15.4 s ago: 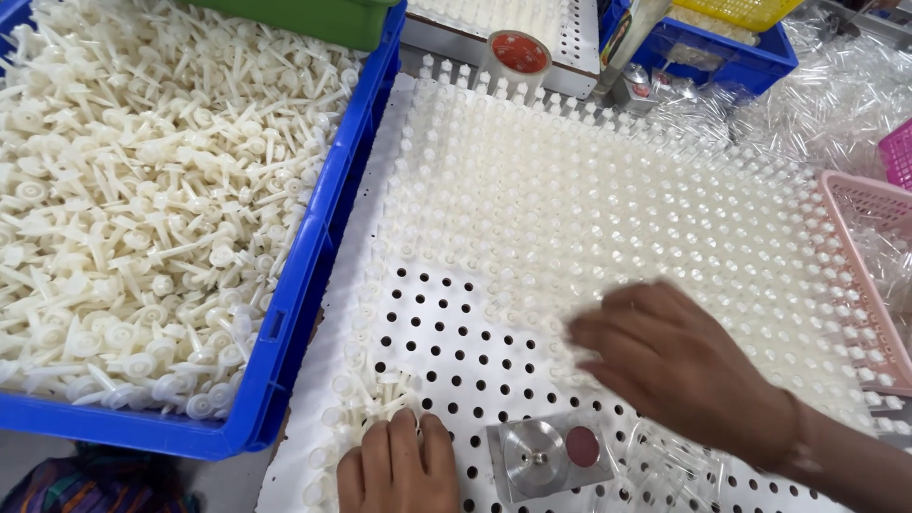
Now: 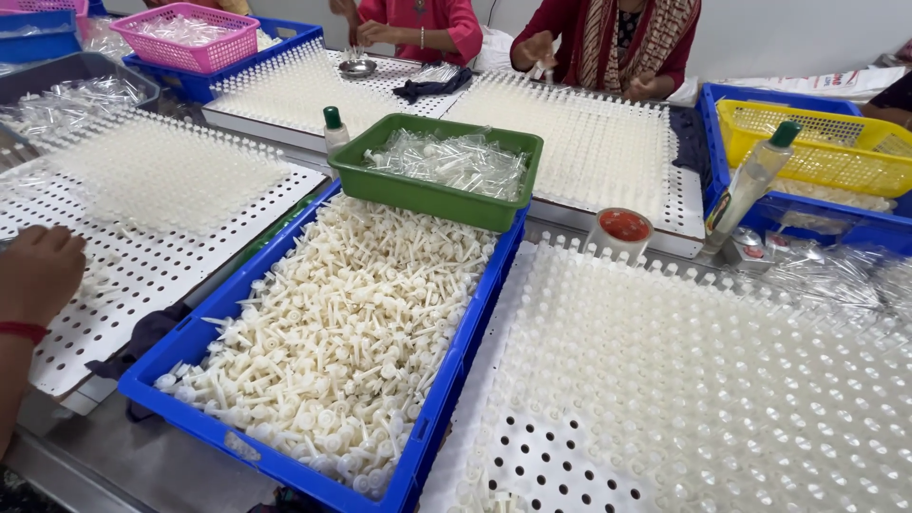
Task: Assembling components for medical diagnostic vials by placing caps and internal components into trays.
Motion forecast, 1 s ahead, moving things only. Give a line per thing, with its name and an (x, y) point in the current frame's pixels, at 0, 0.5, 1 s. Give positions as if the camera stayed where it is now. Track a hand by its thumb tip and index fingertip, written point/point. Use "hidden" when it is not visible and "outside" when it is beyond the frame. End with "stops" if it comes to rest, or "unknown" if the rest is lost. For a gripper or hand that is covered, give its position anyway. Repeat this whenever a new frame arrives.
left hand: (76, 252)/(77, 253) (49, 295)/(41, 289) (88, 332)/(103, 319)

